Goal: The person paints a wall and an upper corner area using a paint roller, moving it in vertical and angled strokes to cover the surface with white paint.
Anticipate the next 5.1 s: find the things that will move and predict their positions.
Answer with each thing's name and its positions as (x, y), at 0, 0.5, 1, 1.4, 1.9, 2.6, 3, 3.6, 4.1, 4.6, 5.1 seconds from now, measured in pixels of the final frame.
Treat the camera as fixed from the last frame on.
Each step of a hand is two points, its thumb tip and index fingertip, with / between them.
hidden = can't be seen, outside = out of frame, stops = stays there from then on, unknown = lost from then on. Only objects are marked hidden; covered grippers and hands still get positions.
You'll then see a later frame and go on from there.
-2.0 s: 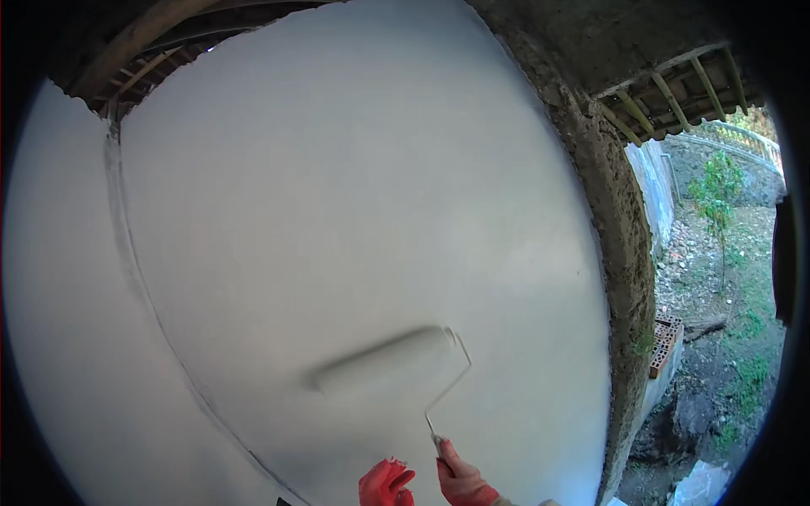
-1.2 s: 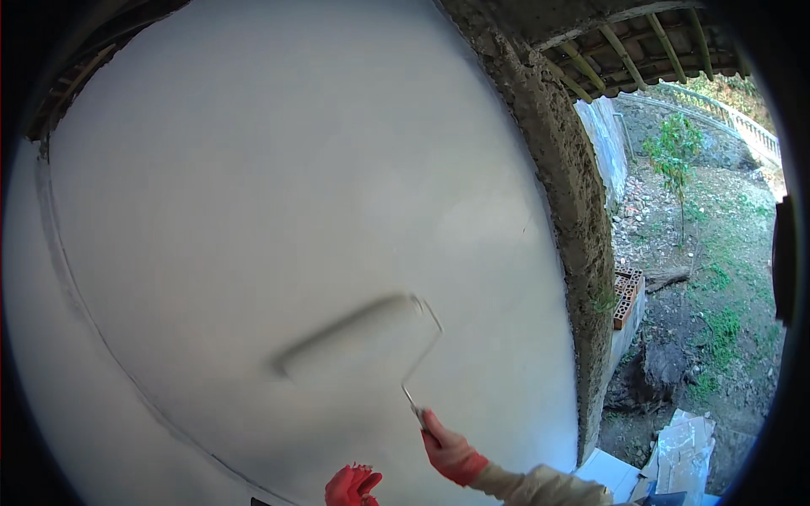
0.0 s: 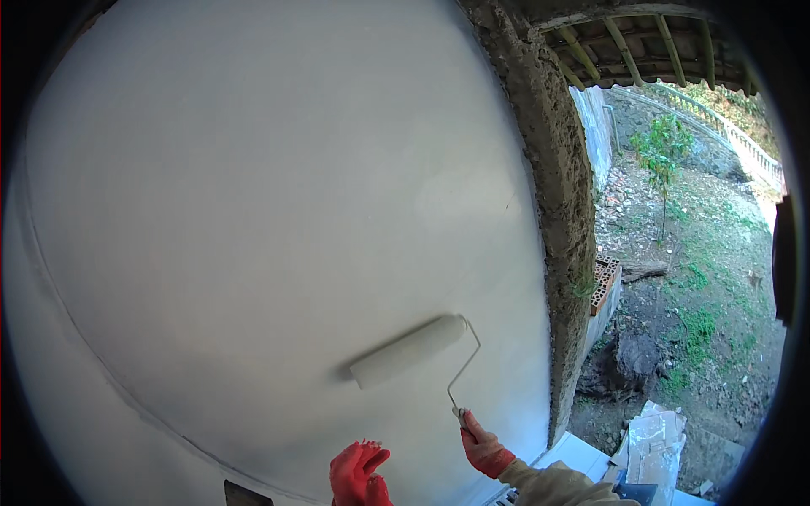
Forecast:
white paint roller: (409, 352) (377, 268) (378, 139) (429, 368) (355, 119) (366, 190) (465, 390) (412, 213) (482, 400) (454, 272) (426, 294)
left hand: (376, 476)/(360, 446) (360, 472)/(347, 443) (363, 471)/(350, 443) (383, 466)/(371, 438) (374, 460)/(357, 432) (369, 462)/(361, 437) (406, 497)/(407, 481) outside outside (506, 381)/(490, 354) (459, 368)/(480, 374)
right hand: (463, 432)/(466, 410) (440, 373)/(446, 346) (436, 286)/(442, 254) (481, 434)/(485, 413) (459, 253)/(463, 223) (473, 306)/(474, 278) (525, 440)/(527, 426) (499, 317)/(498, 300) (546, 462)/(540, 447) (521, 398)/(526, 374) (496, 435)/(494, 428)

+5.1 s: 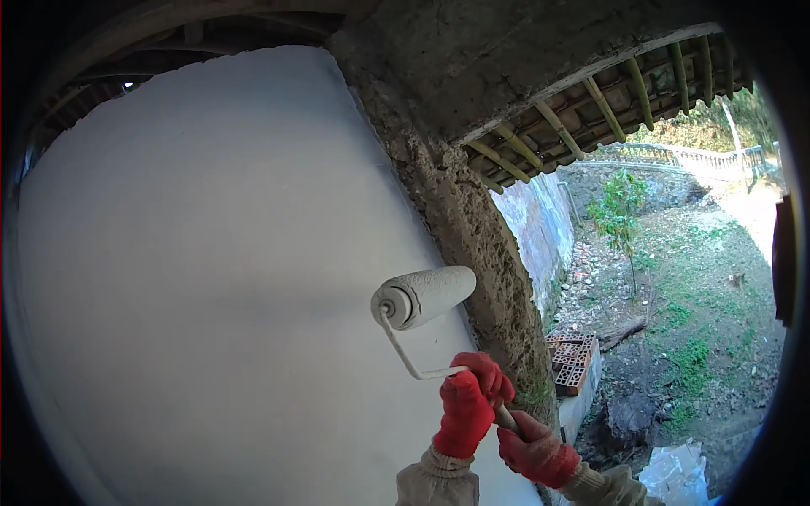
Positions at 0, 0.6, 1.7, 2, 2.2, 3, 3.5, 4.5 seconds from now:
white paint roller: (425, 295) (373, 140) (366, 143) (371, 145) (363, 154) (350, 128) (333, 85) (374, 151)
left hand: (459, 368)/(479, 374) (425, 445)/(423, 422) outside/(428, 478) outside/(432, 484) outside/(424, 488) outside/(370, 497) outside/(340, 495) outside/(333, 499)
right hand: (496, 435)/(494, 428) (440, 220)/(443, 239) (436, 217)/(450, 242) (442, 220)/(455, 246) (433, 223)/(447, 249) (416, 190)/(429, 214) (385, 140)/(398, 163) (442, 217)/(452, 242)

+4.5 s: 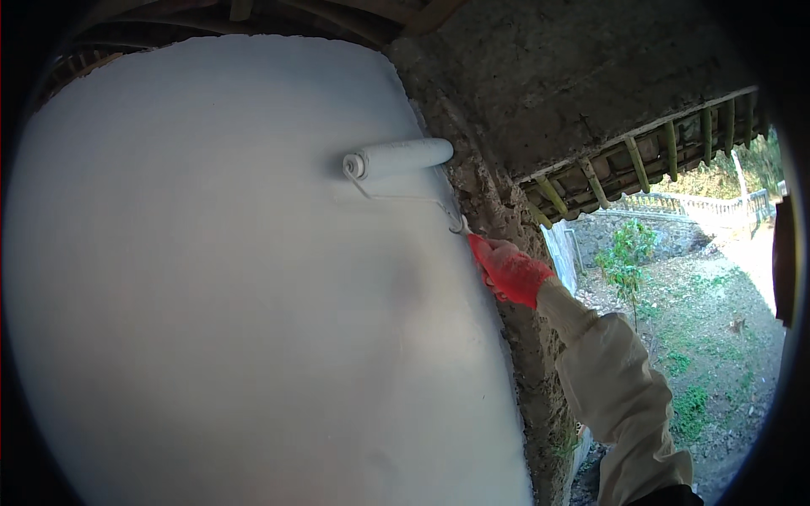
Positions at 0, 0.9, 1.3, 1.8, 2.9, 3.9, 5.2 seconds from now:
white paint roller: (400, 157) (398, 160) (458, 351) (455, 348) outside outside outside
right hand: (471, 235)/(479, 262) (459, 253)/(465, 280) (511, 443)/(512, 449) (515, 444)/(523, 451) outside outside outside

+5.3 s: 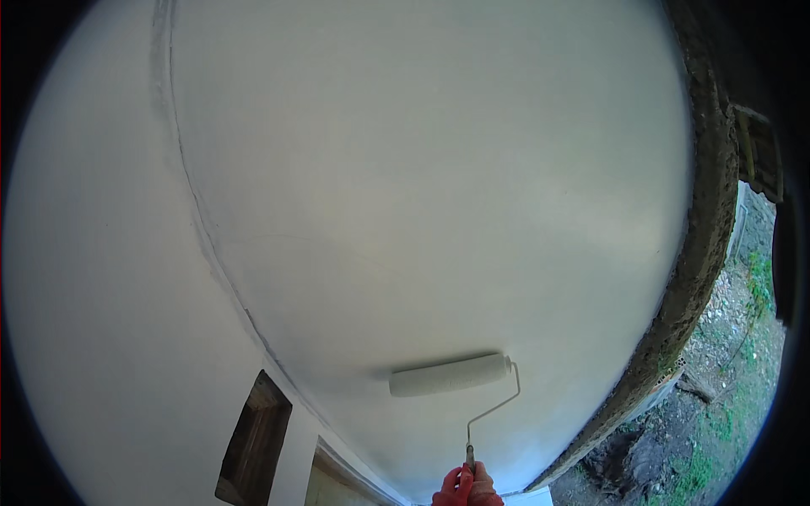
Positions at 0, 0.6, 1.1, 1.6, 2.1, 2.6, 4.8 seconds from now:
white paint roller: (449, 376) (425, 342) (419, 184) outside (438, 328) (511, 14) (647, 294)
left hand: (469, 469)/(463, 460) (451, 449)/(448, 437) (420, 434)/(421, 406) (397, 440)/(397, 409) (412, 455)/(410, 427) (387, 444)/(387, 418) (494, 390)/(493, 369)
right hand: (458, 461)/(463, 463) (439, 442)/(444, 439) (437, 342)/(436, 347) (427, 15)/(421, 45) (438, 443)/(448, 420) (527, 152)/(511, 163) (656, 319)/(645, 313)

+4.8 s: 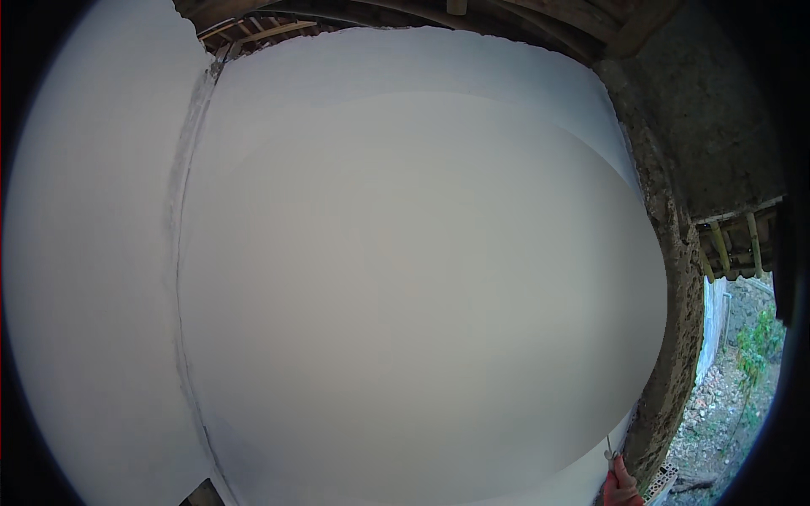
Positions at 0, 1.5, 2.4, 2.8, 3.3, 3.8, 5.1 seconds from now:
white paint roller: (609, 443) (361, 63) (375, 327) (350, 437) (285, 358) (289, 396) (239, 319)
left hand: outside outside outside outside outside/(332, 505) outside (255, 456)/(251, 464)
right hand: (619, 463)/(607, 460) (423, 130)/(433, 107) (379, 488)/(394, 461) outside (313, 501)/(325, 478) outside outside

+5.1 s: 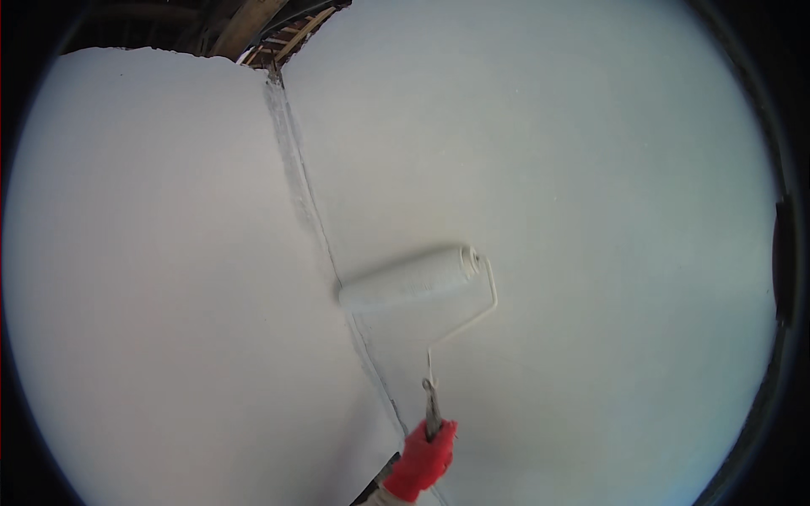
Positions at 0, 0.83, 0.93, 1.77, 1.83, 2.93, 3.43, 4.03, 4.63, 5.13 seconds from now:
white paint roller: (410, 280) (432, 340) (467, 416) (494, 482) (492, 479) (503, 495) outside outside outside (684, 466)
left hand: (450, 416)/(446, 426) (470, 470)/(464, 477) outside outside outside outside unknown

